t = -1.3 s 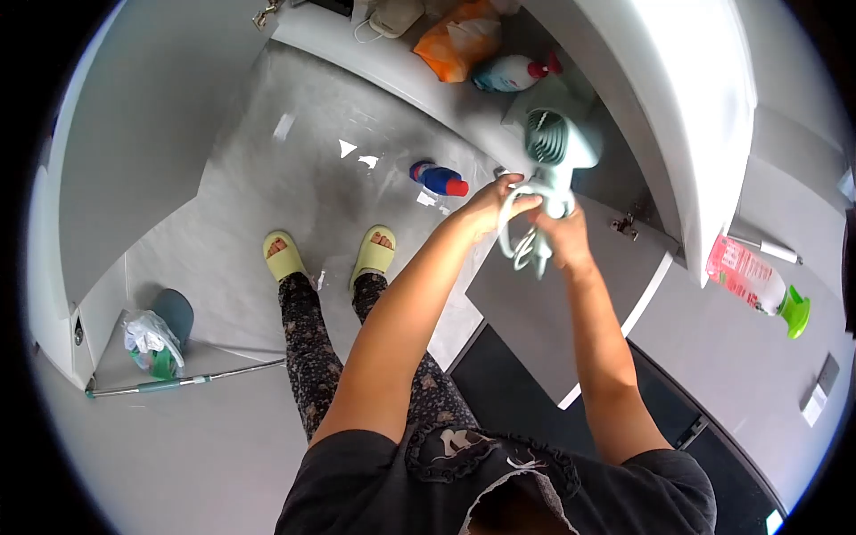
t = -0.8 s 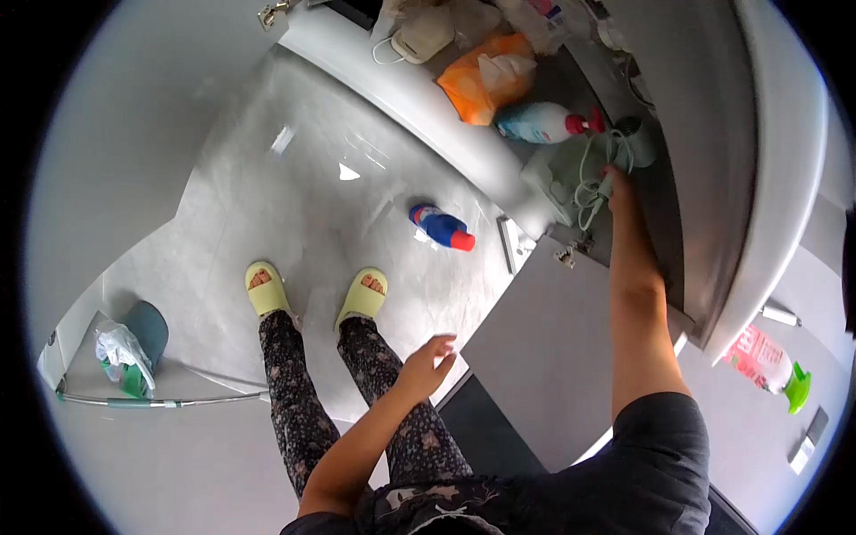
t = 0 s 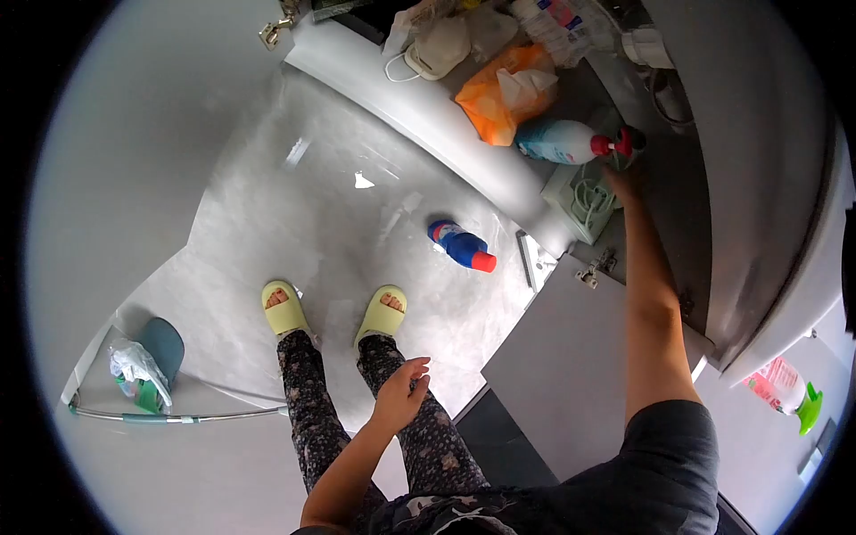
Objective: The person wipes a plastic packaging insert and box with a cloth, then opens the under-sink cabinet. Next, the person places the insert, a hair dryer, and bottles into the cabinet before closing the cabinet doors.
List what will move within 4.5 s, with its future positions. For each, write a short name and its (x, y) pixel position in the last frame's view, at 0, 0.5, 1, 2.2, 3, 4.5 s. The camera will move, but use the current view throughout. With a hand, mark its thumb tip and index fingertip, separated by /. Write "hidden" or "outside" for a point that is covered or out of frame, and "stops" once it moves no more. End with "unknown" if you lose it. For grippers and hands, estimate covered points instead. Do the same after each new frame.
mint green hair dryer: (614, 163) (630, 177) stops
light blue bottle with red pump: (564, 142) (566, 142) (585, 122) (548, 152) stops
dark blue bottle with red cap: (461, 245) (461, 245) (461, 245) (461, 245) (459, 246) (609, 107)
left hand: (427, 378)/(425, 361) (400, 391)/(398, 375) (380, 388)/(378, 376) (382, 394)/(381, 382) (361, 403)/(360, 391) (359, 416)/(359, 404)
right hand: (601, 162)/(637, 153) (567, 157)/(595, 135) (578, 121)/(605, 113) (548, 164)/(572, 135) (472, 269)/(483, 250) (667, 106)/(678, 109)

